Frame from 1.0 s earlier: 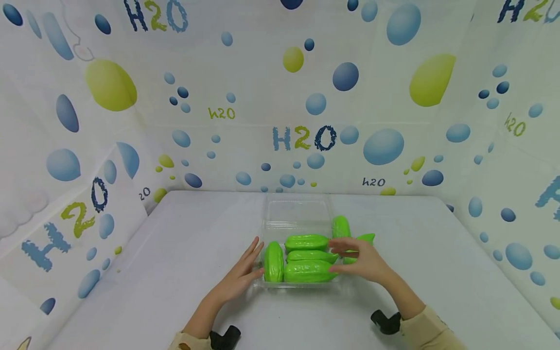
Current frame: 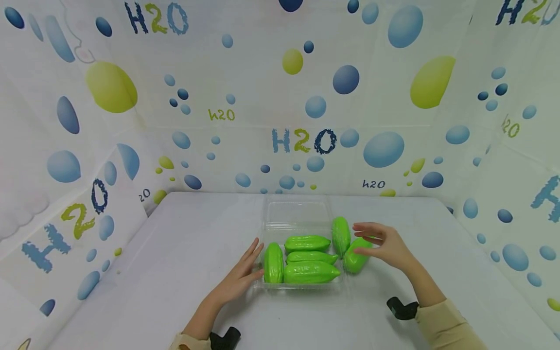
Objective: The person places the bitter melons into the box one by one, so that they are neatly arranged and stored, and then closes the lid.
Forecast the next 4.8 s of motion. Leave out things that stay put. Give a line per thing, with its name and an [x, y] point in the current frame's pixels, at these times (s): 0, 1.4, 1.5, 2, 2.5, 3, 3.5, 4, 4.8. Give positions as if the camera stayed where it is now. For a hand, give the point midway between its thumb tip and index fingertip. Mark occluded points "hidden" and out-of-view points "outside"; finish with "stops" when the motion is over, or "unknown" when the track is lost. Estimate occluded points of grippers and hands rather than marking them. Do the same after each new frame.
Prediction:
green bitter melon: [356, 256] [356, 256] [356, 256] [358, 254] [357, 260] [363, 262] [372, 254] [373, 241] [350, 237]
right hand: [348, 239] [357, 238] [357, 239] [360, 246] [359, 253] [367, 254] [379, 247] [379, 239] [356, 237]

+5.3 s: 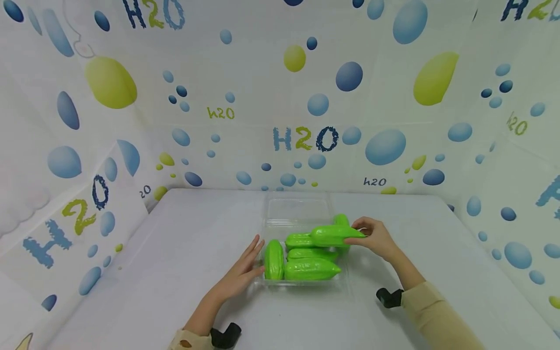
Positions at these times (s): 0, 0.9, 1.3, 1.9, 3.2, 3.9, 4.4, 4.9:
green bitter melon: [336, 235] [316, 237] [310, 240] stops
green bitter melon: [341, 221] [341, 221] [341, 221] [341, 221] [341, 221] [341, 221] [341, 221] [342, 237]
right hand: [342, 234] [321, 237] [315, 240] [314, 237] [338, 224] [341, 223] [338, 226] [336, 228]

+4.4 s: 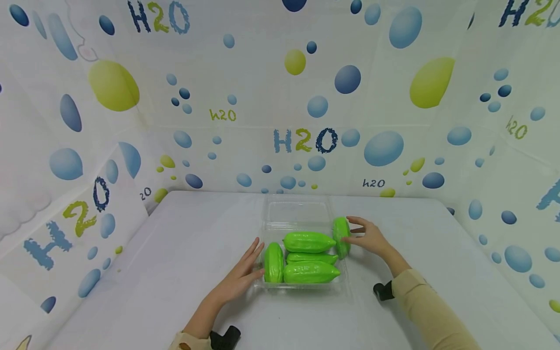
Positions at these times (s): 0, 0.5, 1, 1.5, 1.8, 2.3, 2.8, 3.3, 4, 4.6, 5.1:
green bitter melon: [341, 236] [340, 239] [342, 235] [344, 232] [351, 228] [358, 222] [361, 216] [351, 219] [328, 233] [314, 243] [311, 253]
right hand: [338, 229] [335, 231] [337, 231] [339, 230] [345, 226] [352, 221] [355, 216] [347, 220] [325, 234] [313, 243] [310, 250]

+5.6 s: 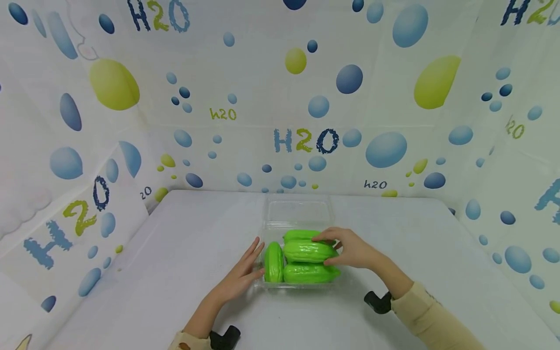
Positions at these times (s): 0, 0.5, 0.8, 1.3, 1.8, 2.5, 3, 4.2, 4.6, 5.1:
clear plastic box with hinged lid: [301, 244] [301, 244] [301, 244] [301, 244] [301, 244] [300, 232] [300, 239] [302, 252] stops
left hand: [258, 256] [258, 256] [256, 252] [248, 227] [252, 215] [257, 214] [255, 218] [247, 242] [249, 265] [252, 273]
right hand: [310, 252] [313, 252] [315, 244] [330, 217] [329, 218] [328, 215] [331, 221] [344, 240] [342, 266] [342, 278]

